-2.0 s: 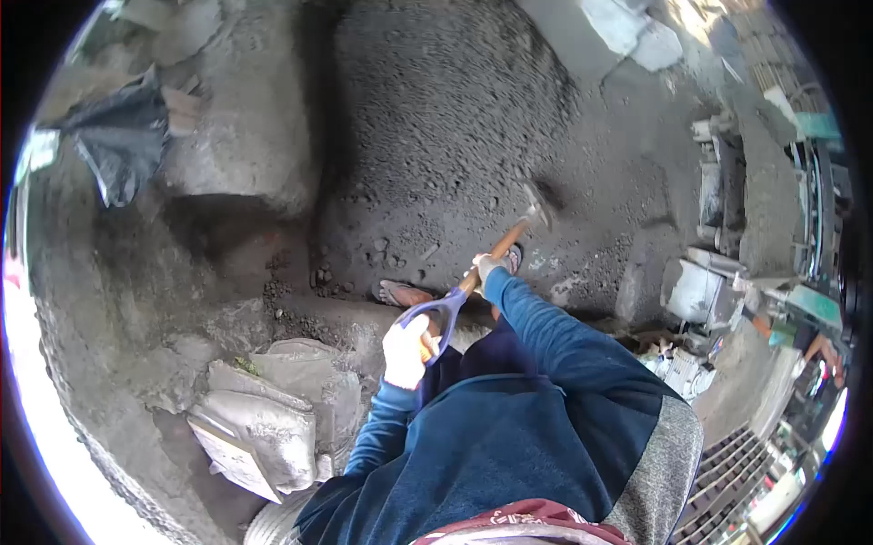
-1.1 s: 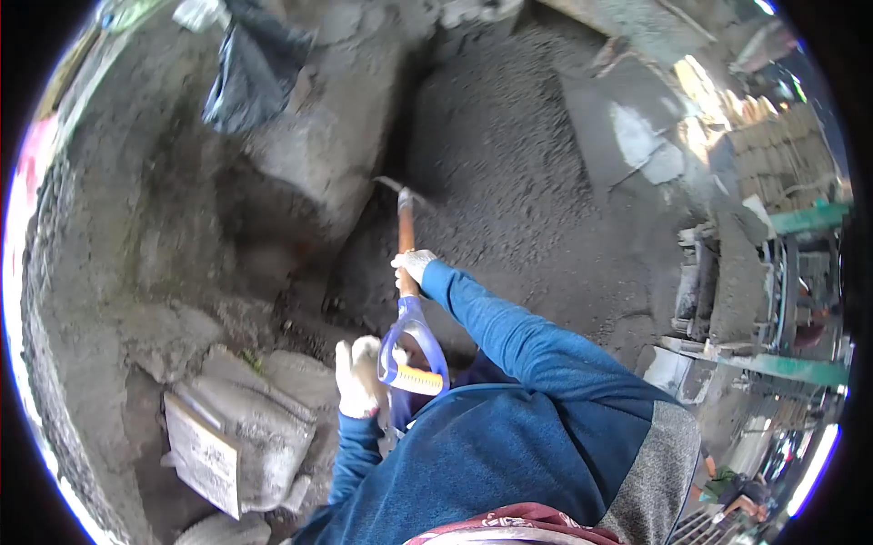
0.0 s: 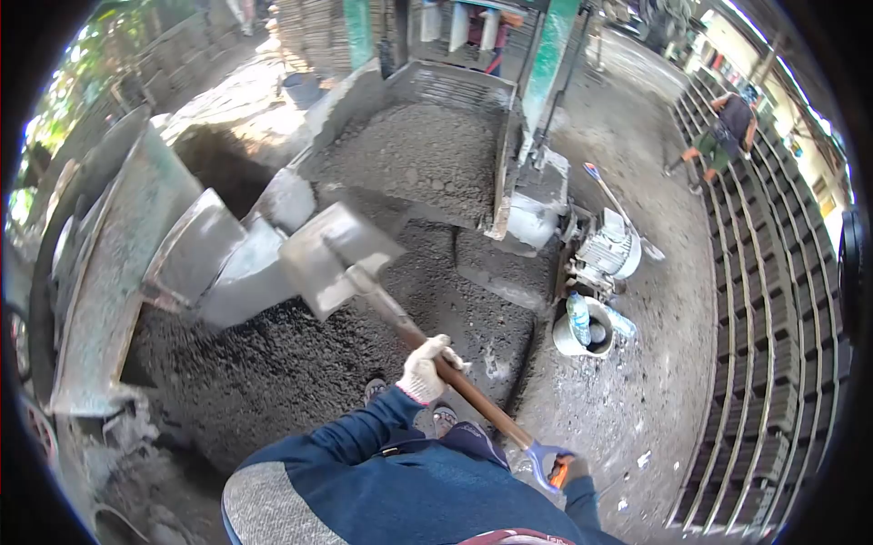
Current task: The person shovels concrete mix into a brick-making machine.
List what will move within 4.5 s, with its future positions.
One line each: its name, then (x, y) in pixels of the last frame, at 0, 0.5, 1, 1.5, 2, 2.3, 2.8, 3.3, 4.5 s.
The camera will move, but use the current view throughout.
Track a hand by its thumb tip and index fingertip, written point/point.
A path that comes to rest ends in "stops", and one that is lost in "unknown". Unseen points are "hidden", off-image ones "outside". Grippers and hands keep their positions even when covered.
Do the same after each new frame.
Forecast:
shovel with wooden shaft and blue handle: (430, 354) (430, 288) (420, 185) (440, 369) (445, 231) (457, 191) (474, 219) (420, 115) (427, 397)
left hand: (443, 339)/(444, 347) (436, 270)/(436, 274) (442, 148)/(438, 153) (459, 353)/(456, 355) (462, 203)/(463, 206) (473, 147)/(465, 153) (451, 192)/(487, 219) (412, 113)/(425, 122) (401, 398)/(414, 398)
right hand: (559, 457)/(558, 458) (475, 478)/(471, 481) (422, 320)/(423, 324) (460, 518)/(460, 518) (444, 397)/(443, 402) (488, 350)/(486, 352) unknown

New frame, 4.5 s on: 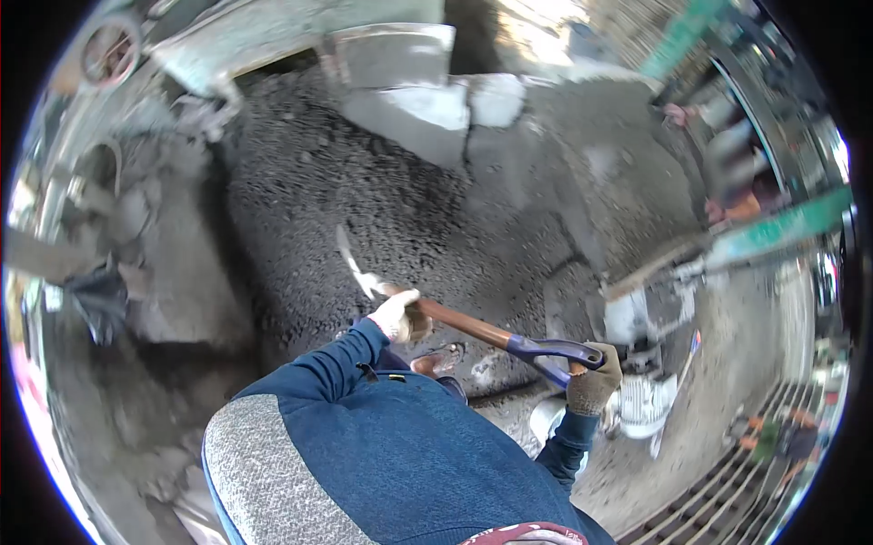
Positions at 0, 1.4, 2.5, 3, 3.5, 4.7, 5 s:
shovel with wooden shaft and blue handle: (439, 312) (256, 298) (263, 302) (305, 304) (348, 339) (395, 333) (407, 333)
left hand: (417, 294)/(424, 307) (78, 187)/(67, 177) (133, 209)/(132, 213) (233, 348)/(231, 352) (386, 335)/(390, 343) (333, 412)/(340, 417) (339, 410)/(342, 415)
right hand: (571, 349)/(587, 350) (272, 309)/(271, 307) (278, 314)/(278, 310) (315, 306)/(322, 301) (419, 360)/(414, 347) (384, 341)/(385, 349) (400, 341)/(401, 344)

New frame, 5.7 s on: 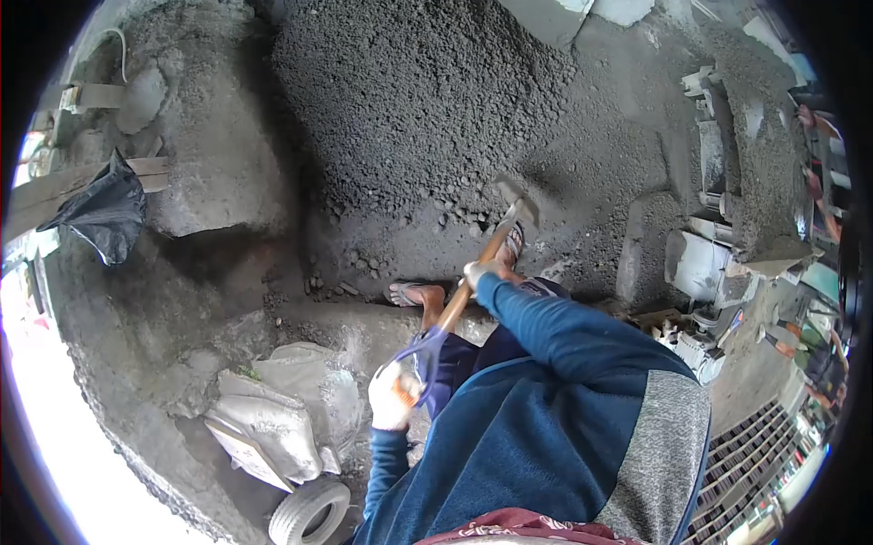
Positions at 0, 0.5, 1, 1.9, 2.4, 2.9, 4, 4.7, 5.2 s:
shovel with wooden shaft and blue handle: (476, 272) (353, 323) (415, 312) (322, 337) (286, 270) (321, 294) (310, 323) (314, 303) (324, 346)
left hand: (393, 364)/(399, 379) (281, 415)/(290, 427) (333, 374)/(344, 381) (336, 435)/(344, 441) (332, 361)/(332, 349) (357, 402)/(361, 396) (296, 412)/(301, 410) (323, 402)/(329, 400) (323, 487)/(327, 477)
right hand: (465, 265)/(470, 265) (364, 320)/(368, 323) (425, 289)/(429, 290) (340, 341)/(342, 319) (292, 270)/(293, 242) (337, 300)/(333, 270) (328, 298)/(339, 288) (325, 300)/(336, 284) (343, 330)/(343, 326)

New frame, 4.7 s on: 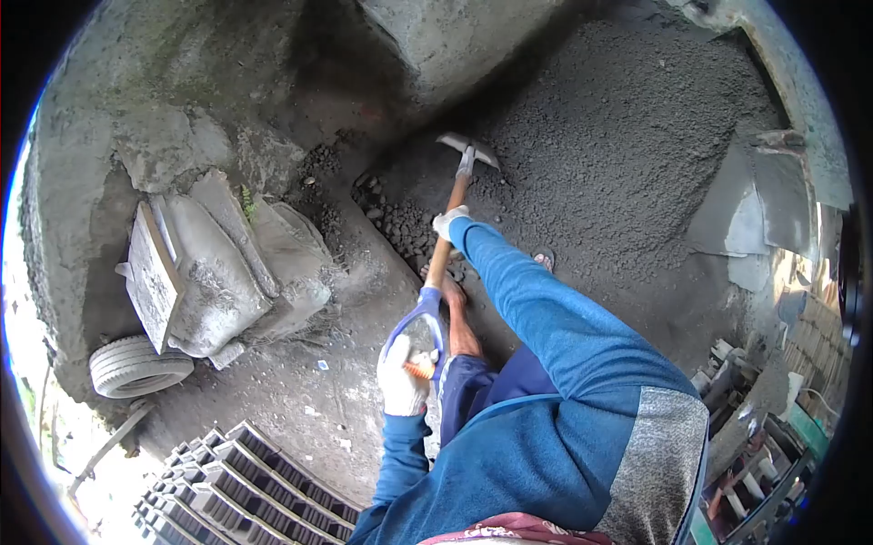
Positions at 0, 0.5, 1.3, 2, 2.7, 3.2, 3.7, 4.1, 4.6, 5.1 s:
shovel with wooden shaft and blue handle: (449, 226) (518, 315) (585, 181) (608, 159) (780, 268) (814, 344) (595, 178) (573, 156) (621, 209) (810, 297)
left hand: (391, 344)/(395, 345) (521, 515)/(492, 496) (406, 221)/(435, 244) (521, 165)/(528, 196) (749, 133)/(731, 139) (810, 285)/(815, 277) (460, 155)/(480, 172) (489, 155)/(484, 174) (518, 186)/(526, 221) (815, 186)/(807, 199)
right hand: (426, 221)/(446, 219) (471, 287)/(472, 283) (580, 162)/(578, 166) (594, 145)/(594, 147) (788, 272)/(785, 275) (807, 348)/(804, 346) (573, 164)/(572, 167) (549, 149)/(549, 153) (605, 195)/(607, 197) (808, 302)/(805, 304)

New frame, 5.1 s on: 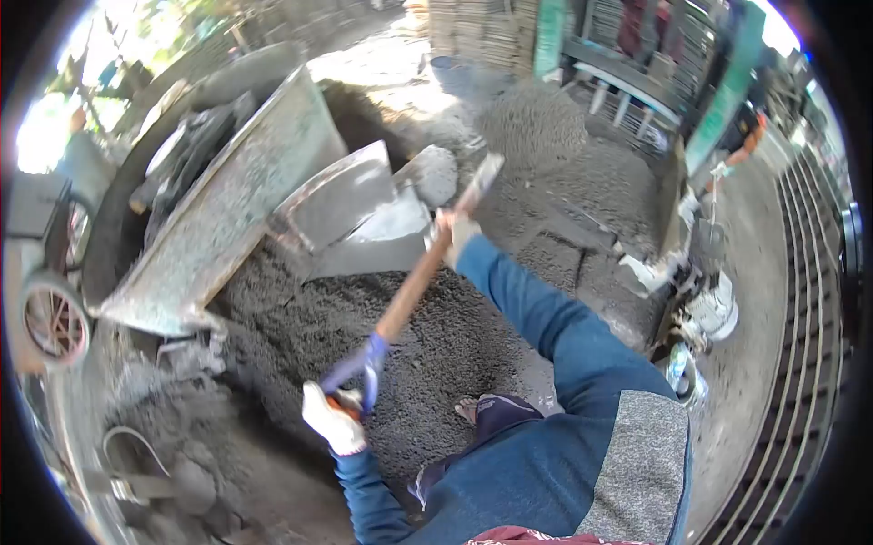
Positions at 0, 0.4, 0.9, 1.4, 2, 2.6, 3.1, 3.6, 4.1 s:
shovel with wooden shaft and blue handle: (432, 259) (558, 225) (434, 408) (460, 508) (458, 428) (520, 168) (563, 427) (592, 511) (556, 485)
left hand: (310, 386)/(331, 392) (517, 362)/(503, 356) (396, 528)/(418, 531) outside outside (410, 277)/(401, 272) (531, 513)/(524, 515) outside (556, 512)/(563, 488)
right hand: (440, 211)/(444, 219) (555, 189)/(556, 198) (415, 379)/(423, 383) (457, 519)/(460, 518) (445, 433)/(450, 429) (534, 124)/(535, 135) (558, 389)/(567, 393) (561, 487)/(566, 486) (547, 476)/(556, 489)

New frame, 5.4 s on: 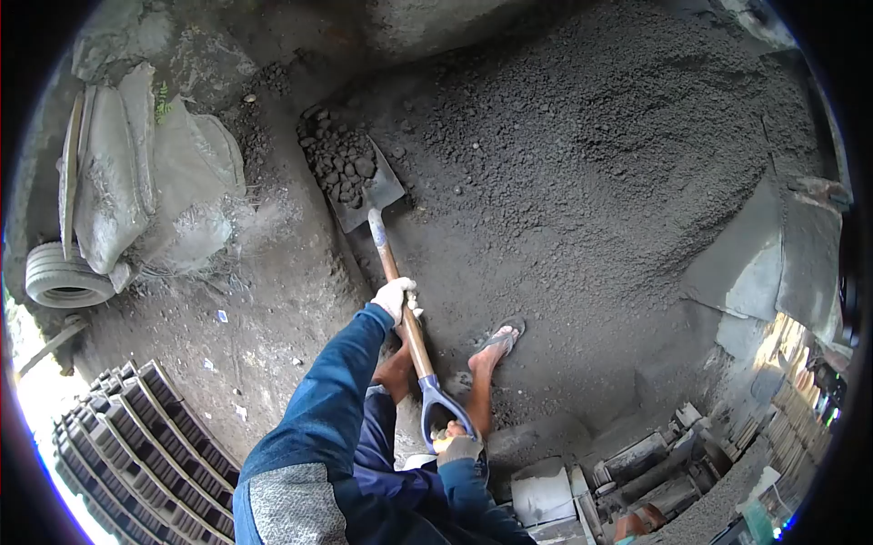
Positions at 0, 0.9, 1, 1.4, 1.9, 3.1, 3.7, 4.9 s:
shovel with wooden shaft and blue handle: (400, 297) (385, 245) (400, 255) (486, 384) hidden (660, 497) (657, 525) (656, 506)
left hand: (413, 283)/(410, 288) (401, 234)/(399, 238) (419, 242)/(418, 246) (492, 342)/(495, 354) unknown
right hand: (450, 421)/(453, 424) (464, 360)/(463, 367) (482, 371)/(481, 377) (586, 454)/(585, 454) (587, 440)/(568, 432) (399, 480)/(400, 477) outside (524, 471)/(518, 450)

